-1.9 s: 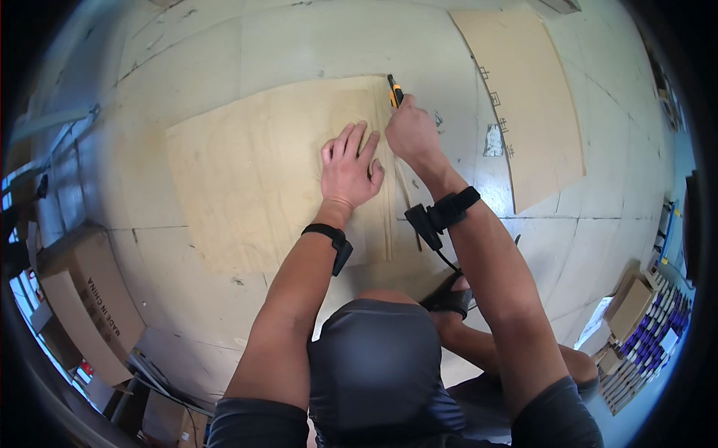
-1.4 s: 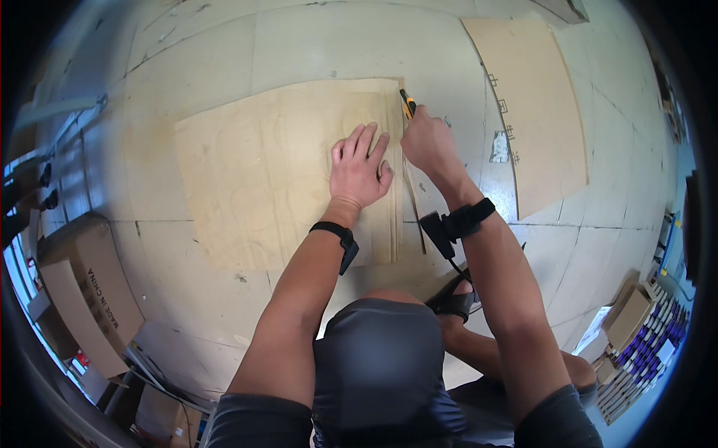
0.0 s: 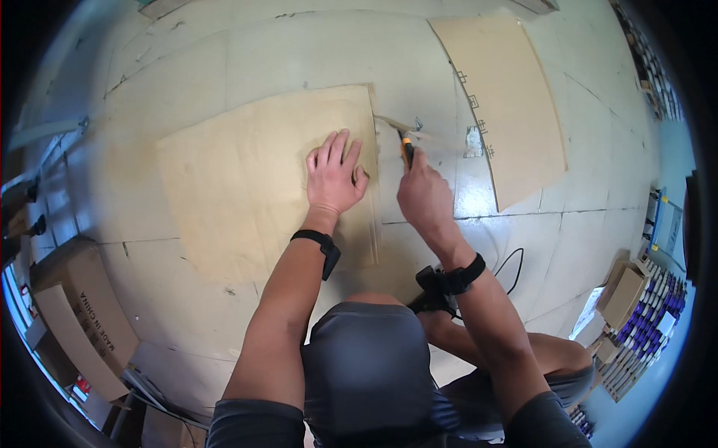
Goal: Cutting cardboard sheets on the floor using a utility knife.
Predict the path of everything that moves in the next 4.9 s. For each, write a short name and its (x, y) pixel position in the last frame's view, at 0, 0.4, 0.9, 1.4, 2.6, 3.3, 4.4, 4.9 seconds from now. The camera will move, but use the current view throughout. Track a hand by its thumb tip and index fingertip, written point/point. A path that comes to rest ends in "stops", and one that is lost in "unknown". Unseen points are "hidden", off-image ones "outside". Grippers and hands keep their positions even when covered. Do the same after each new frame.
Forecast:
black and orange utility knife: (407, 148) (423, 143) (451, 181) stops
thin cardboard offcut strip: (397, 125) (434, 115) (405, 150) (398, 152) (400, 155) (424, 156) (482, 163) (494, 168)
left hand: (360, 169)/(360, 141) (363, 169)/(362, 141) (363, 170)/(362, 142) (360, 171)/(359, 143) (361, 169)/(361, 141) (361, 170)/(360, 141) (356, 171)/(354, 144) (344, 168)/(343, 141)
right hand: (411, 174)/(421, 156) (411, 157)/(420, 156) (377, 98)/(377, 77) (372, 95)/(374, 91) (380, 124)/(386, 119) (375, 151)/(384, 151) (493, 178)/(492, 182) (498, 170)/(496, 177)

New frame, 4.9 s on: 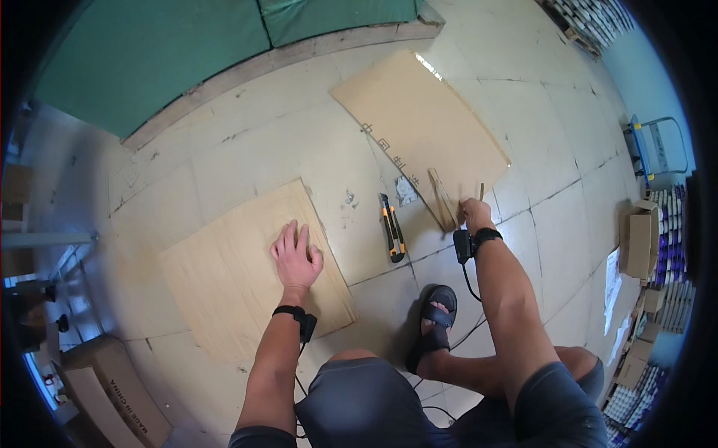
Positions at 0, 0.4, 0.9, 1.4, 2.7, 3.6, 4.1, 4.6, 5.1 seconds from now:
black and orange utility knife: (390, 228) (390, 228) (390, 228) (390, 228) (390, 228) (390, 228) (390, 228) (398, 223) (418, 229)
plain folded cardboard sheet: (254, 274) (254, 274) (254, 274) (254, 274) (254, 274) (254, 274) (254, 274) (269, 268) (241, 308)
cardboard sheet with printed Chinese characters: (424, 132) (413, 119) (365, 161) (252, 283) (261, 272) (319, 111) (330, 107) stops
thin cardboard offcut strip: (448, 202) (465, 200) (501, 161) (345, 267) (340, 279) (459, 162) (417, 216) (391, 227) (412, 221)
left hand: (304, 250)/(297, 229) (306, 252)/(298, 231) (300, 230)/(319, 221) (257, 331)/(257, 339) (254, 336)/(248, 336) (312, 173)/(308, 170) (337, 261)/(327, 252) (269, 331)/(277, 333) (232, 365)/(237, 354)
right hand: (450, 202)/(452, 208) (470, 179)/(467, 185) (493, 167)/(495, 160) (342, 263)/(344, 255) (337, 286)/(341, 268) (453, 169)/(458, 170) (407, 229)/(420, 226) (384, 244)/(401, 236) (422, 247)/(428, 242)

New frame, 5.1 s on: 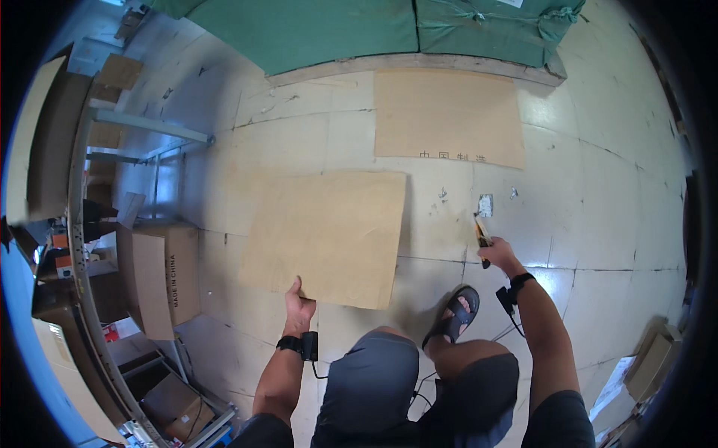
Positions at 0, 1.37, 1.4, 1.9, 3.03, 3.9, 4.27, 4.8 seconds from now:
black and orange utility knife: (482, 239) hidden hidden hidden (57, 214) hidden hidden hidden
thin cardboard offcut strip: (482, 232) hidden hidden hidden (80, 90) hidden hidden hidden
right hand: (480, 255)/(486, 254) (606, 391)/(593, 407) (613, 387)/(596, 408) (673, 253)/(655, 289) (73, 113)/(89, 113) unknown

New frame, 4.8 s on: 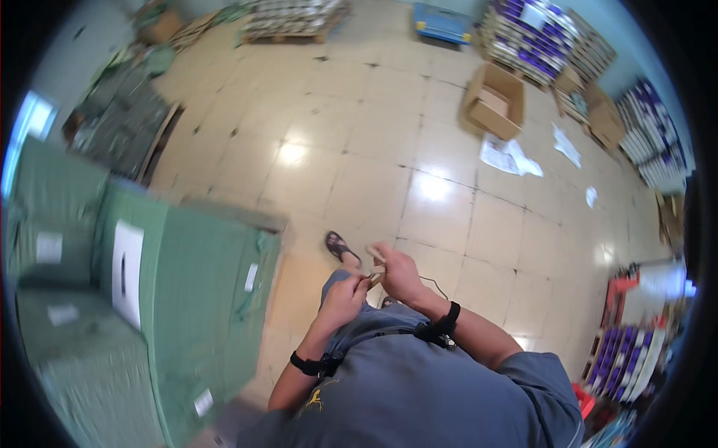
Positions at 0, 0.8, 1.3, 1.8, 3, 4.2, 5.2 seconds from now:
thin cardboard offcut strip: (374, 272) (345, 103) (259, 43) hidden hidden (53, 258) (49, 302)
left hand: (365, 281)/(366, 284) (295, 89)/(302, 90) (235, 216)/(236, 220) (187, 158)/(190, 161) (81, 178)/(85, 180) (50, 259)/(51, 258) (49, 303)/(48, 304)
right hand: (379, 260)/(374, 249) (330, 107)/(340, 111) (253, 44)/(270, 47) (278, 76)/(287, 76) (83, 179)/(84, 175) (55, 258)/(58, 258) (50, 306)/(51, 306)

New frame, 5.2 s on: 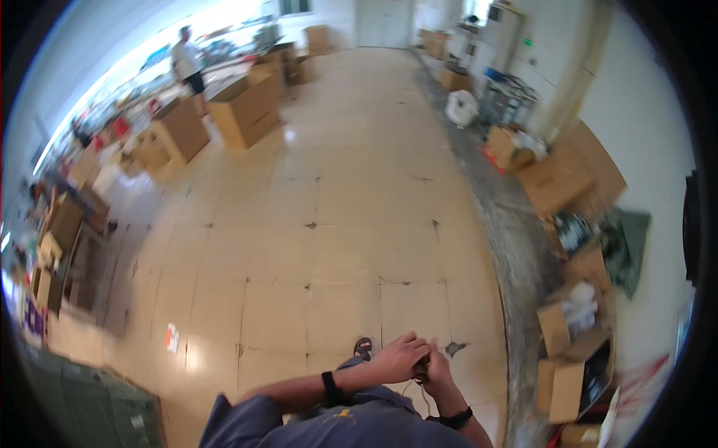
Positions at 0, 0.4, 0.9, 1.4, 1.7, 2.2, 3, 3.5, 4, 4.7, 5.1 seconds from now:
thin cardboard offcut strip: (422, 367) (459, 268) (468, 157) (481, 129) hidden hidden hidden hidden hidden hidden hidden
left hand: (417, 369)/(424, 357) (453, 278)/(460, 253) (472, 160)/(472, 151) (482, 121)/(483, 120) (478, 113)/(479, 115) (470, 116)/(469, 118) (469, 121)/(467, 124) (457, 127)/(455, 131) (405, 130)/(407, 141) (408, 252)/(412, 256) (297, 285)/(306, 287)
right hand: (435, 339)/(419, 352) (467, 245)/(450, 252) (469, 148)/(462, 149) (484, 130)/(476, 130) (503, 133)/(499, 135) (506, 143)/(507, 144) (508, 150)/(512, 152) (485, 153)/(488, 156) (438, 145)/(441, 148) (272, 173)/(275, 175) (273, 193)/(276, 194)

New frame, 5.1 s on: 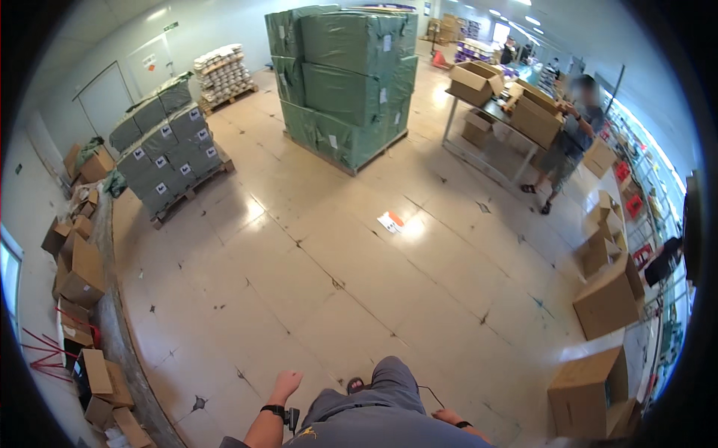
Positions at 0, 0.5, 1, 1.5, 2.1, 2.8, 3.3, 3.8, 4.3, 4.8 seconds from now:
left hand: (304, 373)/(301, 377) (294, 312)/(293, 316) (268, 248)/(268, 255) (241, 192)/(240, 199) (224, 154)/(224, 160) (224, 118)/(223, 121) (245, 93)/(245, 94) (277, 76)/(276, 78) (310, 67)/(309, 68) (354, 60)/(352, 61)
right hand: (436, 416)/(435, 418) (428, 272)/(429, 274) (361, 201)/(362, 205) (312, 156)/(315, 159) (276, 131)/(280, 133) (272, 94)/(274, 97) (289, 101)/(290, 103) (302, 88)/(302, 91) (327, 75)/(326, 78) (346, 77)/(344, 78)

